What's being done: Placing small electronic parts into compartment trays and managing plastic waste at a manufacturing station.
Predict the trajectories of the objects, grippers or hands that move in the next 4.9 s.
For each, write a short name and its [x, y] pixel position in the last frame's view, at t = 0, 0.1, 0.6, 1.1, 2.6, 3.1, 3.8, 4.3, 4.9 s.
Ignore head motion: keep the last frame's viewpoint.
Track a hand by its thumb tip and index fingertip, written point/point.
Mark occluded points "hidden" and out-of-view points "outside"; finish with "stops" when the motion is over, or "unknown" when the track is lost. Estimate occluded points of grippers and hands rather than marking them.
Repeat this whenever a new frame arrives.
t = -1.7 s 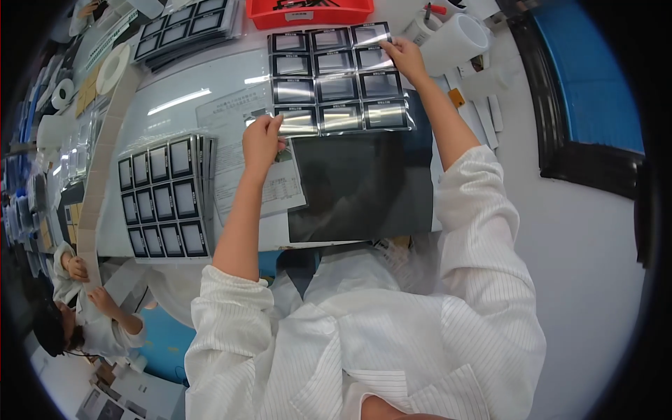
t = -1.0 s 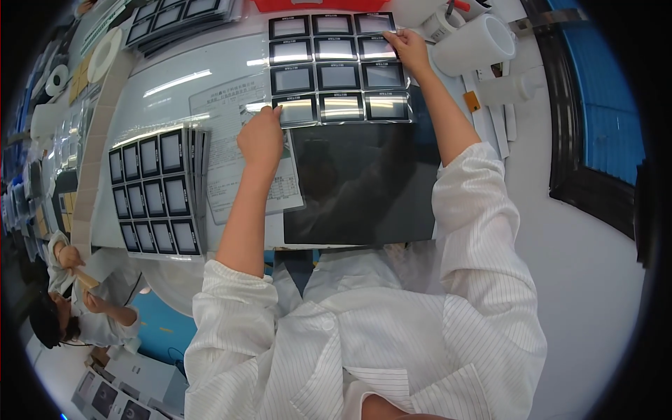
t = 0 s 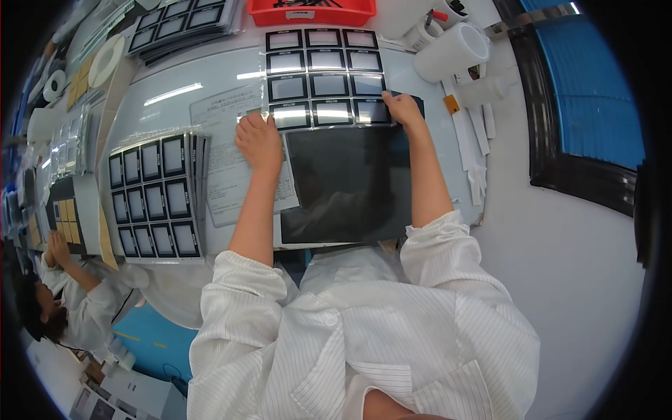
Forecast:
clear sheet stack with black-framed panels: [326, 77] [324, 77] [329, 78] [328, 81] [321, 255] [311, 260] [310, 262] [311, 261] [317, 261]
small metal cutter: hidden hidden hidden hidden [307, 247] [273, 255] [268, 253] [304, 250] [335, 249]
left hand: [271, 120]/[258, 119] [271, 120]/[258, 120] [259, 106]/[251, 116] [270, 79]/[266, 92] [280, 264]/[288, 264] stops
right hand: [384, 92]/[391, 108] [385, 89]/[390, 106] [377, 90]/[379, 90] [372, 88]/[368, 88] [317, 250]/[310, 241] [286, 259]/[277, 256] [285, 258]/[277, 253] [314, 256]/[308, 253] [346, 253]/[343, 251]

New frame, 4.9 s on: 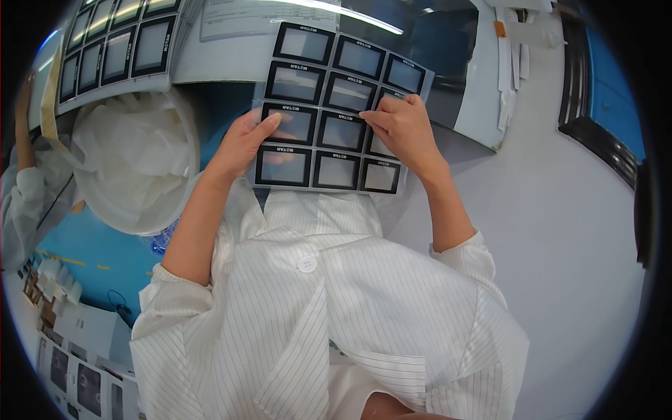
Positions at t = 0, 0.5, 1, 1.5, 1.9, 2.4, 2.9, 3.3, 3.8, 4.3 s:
clear sheet stack with black-framed panels: [342, 109] [344, 113] [341, 121] [355, 122] [354, 80] hidden hidden hidden hidden hidden
clear sheet of twelve black-framed panels: [116, 44] [116, 44] [116, 44] [116, 44] [116, 44] [116, 44] [116, 44] [116, 44] [134, 18] [132, 16]
small metal cutter: [358, 114] [394, 125] [466, 91] [469, 84] stops
left hand: [279, 116]/[288, 118] [277, 117]/[286, 120] [283, 119]/[289, 126] [292, 82]/[292, 94] [259, 84]/[246, 106] unknown
right hand: [374, 121]/[369, 117] [411, 132]/[406, 130] [470, 96]/[474, 104] [410, 149]/[416, 139] [405, 116]/[412, 127] outside unknown

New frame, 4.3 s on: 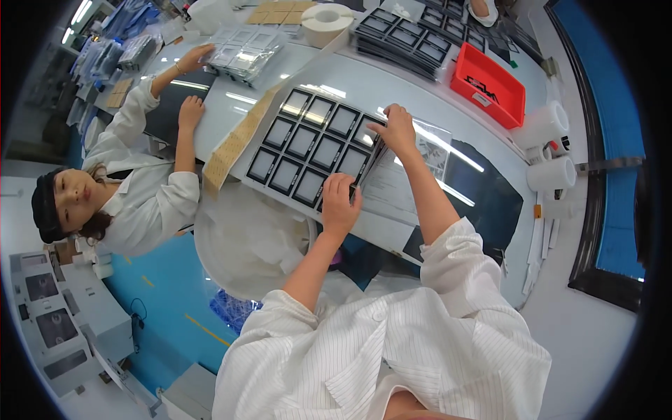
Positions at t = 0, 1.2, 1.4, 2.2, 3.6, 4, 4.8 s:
clear sheet of twelve black-framed panels: [313, 149] [376, 156] [436, 220] [465, 233] [447, 248] [451, 243] [452, 258]
clear plastic trim lattice: hidden hidden hidden hidden [431, 258] [440, 258] [460, 276]
left hand: [357, 189]/[353, 180] [358, 259]/[351, 263] [387, 261]/[391, 265] [441, 270]/[439, 273] [411, 260]/[413, 257] [429, 255]/[432, 250] [425, 264]/[427, 260]
right hand: [368, 132]/[385, 119] [454, 128]/[456, 118] [487, 179]/[488, 171] [443, 282]/[450, 241] [450, 277]/[441, 255] [447, 277]/[451, 251] [460, 282]/[446, 251]

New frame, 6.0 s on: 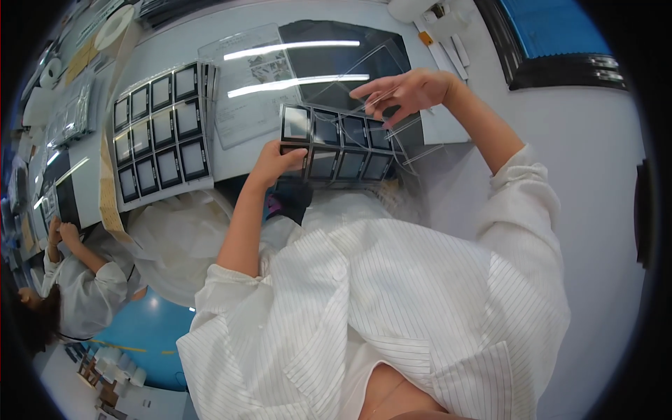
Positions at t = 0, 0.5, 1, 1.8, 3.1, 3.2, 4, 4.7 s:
clear sheet of twelve black-framed panels: [338, 145] [320, 160] [304, 158] [307, 126] [304, 29] [303, 28] [308, 23] [308, 23]
clear sheet of twelve black-framed panels: [160, 134] [160, 134] [160, 134] [160, 134] [160, 134] [160, 134] [155, 131] [280, 115]
clear plastic trim lattice: [397, 131] [410, 118] hidden hidden hidden hidden hidden hidden
left hand: [308, 151]/[309, 145] [295, 143]/[301, 144] [263, 125]/[268, 127] [280, 108]/[282, 110] [299, 64]/[302, 66] [295, 72]/[297, 72] [202, 139]/[191, 134] [287, 204]/[283, 186]
right hand: [398, 104]/[356, 108] [484, 107]/[438, 94] [530, 218]/[513, 193] [347, 213]/[348, 202] [279, 45]/[276, 32] [267, 52]/[262, 38] [197, 86]/[207, 53] [344, 49]/[339, 38]

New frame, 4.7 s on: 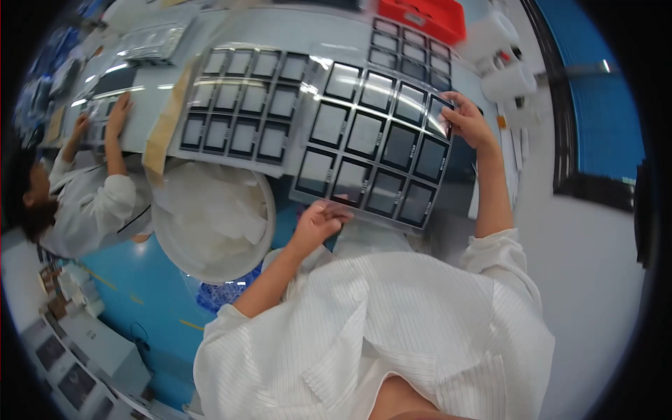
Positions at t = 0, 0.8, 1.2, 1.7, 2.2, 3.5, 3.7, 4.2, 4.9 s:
clear sheet of twelve black-framed panels: [376, 145] [427, 182] [416, 183] [412, 199] [407, 187] [415, 194] [415, 195] [407, 202] [403, 197]
clear plastic trim lattice: hidden hidden hidden [385, 217] [401, 215] [413, 226] [412, 225] [413, 221] [446, 232]
left hand: [343, 224]/[344, 206] [401, 222]/[404, 224] [376, 223]/[380, 220] [358, 199]/[370, 191] [364, 204]/[373, 188] [390, 198]/[393, 196] [389, 197]/[389, 193] [377, 200]/[376, 197] [382, 197]/[382, 193]
right hand: [442, 108]/[439, 95] [399, 240]/[417, 185] [425, 207]/[426, 190] [417, 229]/[415, 197] [423, 241]/[395, 212] [414, 249]/[410, 203] [411, 247]/[409, 204] [423, 240]/[418, 217] [440, 221]/[445, 226]

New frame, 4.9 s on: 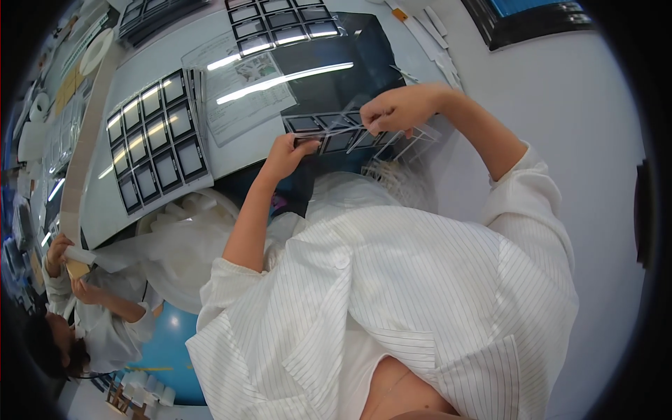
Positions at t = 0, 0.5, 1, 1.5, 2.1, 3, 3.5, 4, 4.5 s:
clear sheet of twelve black-framed panels: [331, 131] [343, 146] [336, 138] [346, 146] [368, 138] [281, 150] [307, 135] [309, 98] [306, 111]
clear plastic trim lattice: [388, 136] [381, 127] [376, 122] [375, 176] [367, 196] [464, 170] hidden hidden hidden
left hand: [316, 144]/[316, 141] [311, 144]/[318, 145] [302, 161]/[307, 158] [320, 133]/[326, 131] [335, 138]/[340, 134] [245, 143]/[253, 151] [264, 102]/[275, 111] [220, 61]/[245, 67] [259, 154]/[258, 153]
right hand: [374, 130]/[385, 132] [376, 124]/[390, 124] [397, 109]/[414, 115] [402, 180]/[386, 157] [395, 224]/[354, 172] [467, 184]/[470, 188] [372, 220]/[388, 211] [338, 144]/[314, 143] [360, 67]/[360, 67]

